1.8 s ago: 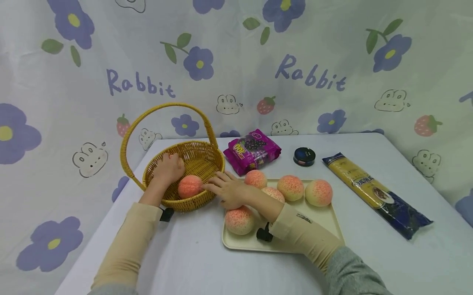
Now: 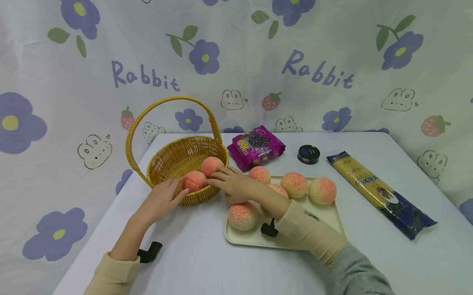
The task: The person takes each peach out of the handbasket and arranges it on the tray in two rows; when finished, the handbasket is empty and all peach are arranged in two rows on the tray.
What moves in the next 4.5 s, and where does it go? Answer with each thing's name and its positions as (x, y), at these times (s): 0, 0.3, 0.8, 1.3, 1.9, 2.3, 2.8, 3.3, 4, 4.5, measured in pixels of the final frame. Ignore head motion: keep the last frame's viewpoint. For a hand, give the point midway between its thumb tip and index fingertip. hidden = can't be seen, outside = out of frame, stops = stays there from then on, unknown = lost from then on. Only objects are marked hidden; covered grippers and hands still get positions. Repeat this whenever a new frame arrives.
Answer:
left hand: (181, 184) (180, 191) stops
right hand: (209, 190) (208, 190) (196, 185) (199, 185) (182, 188) (191, 182) (186, 176) (184, 186) stops

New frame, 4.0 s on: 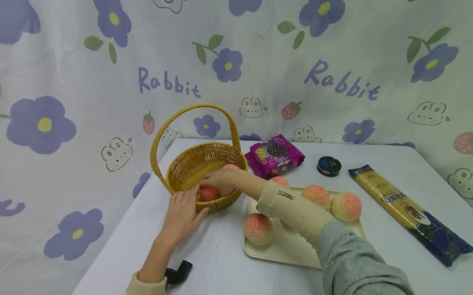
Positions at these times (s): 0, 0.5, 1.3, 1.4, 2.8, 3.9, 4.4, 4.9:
pink and cream peach: (209, 192) (209, 188) (224, 175) (225, 175) (260, 179) (302, 193) (317, 201) (324, 214)
right hand: (201, 194) (202, 192) (214, 178) (216, 178) (252, 183) (293, 196) (308, 205) (314, 215)

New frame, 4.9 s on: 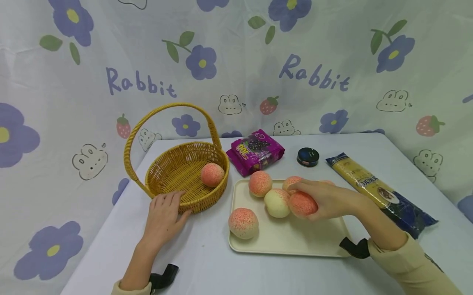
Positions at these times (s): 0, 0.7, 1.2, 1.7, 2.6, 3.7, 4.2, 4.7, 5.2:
pink and cream peach: (302, 204) (300, 219) (297, 215) (297, 213) (292, 218) stops
right hand: (294, 206) (289, 220) (288, 214) (289, 207) (253, 187) (216, 177) (209, 178) (204, 176) (201, 180)

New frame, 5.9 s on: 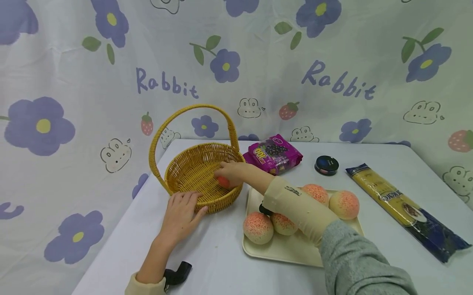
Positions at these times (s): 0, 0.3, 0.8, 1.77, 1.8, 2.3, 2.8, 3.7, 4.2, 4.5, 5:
pink and cream peach: (225, 180) (225, 181) (227, 176) (230, 169) (231, 169) (236, 171) (251, 172) (291, 174) (320, 186) (335, 197) (347, 213)
right hand: (215, 184) (215, 185) (216, 181) (220, 175) (220, 175) (225, 178) (241, 178) (281, 180) (308, 191) (322, 200) (334, 217)

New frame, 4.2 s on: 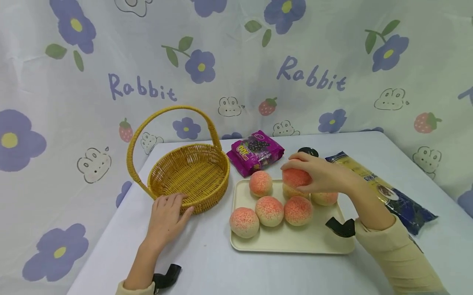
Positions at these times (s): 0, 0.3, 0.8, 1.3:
pink and cream peach: (296, 176) (311, 186) (323, 200) (329, 217)
right hand: (287, 182) (300, 190) (312, 205) (316, 217)

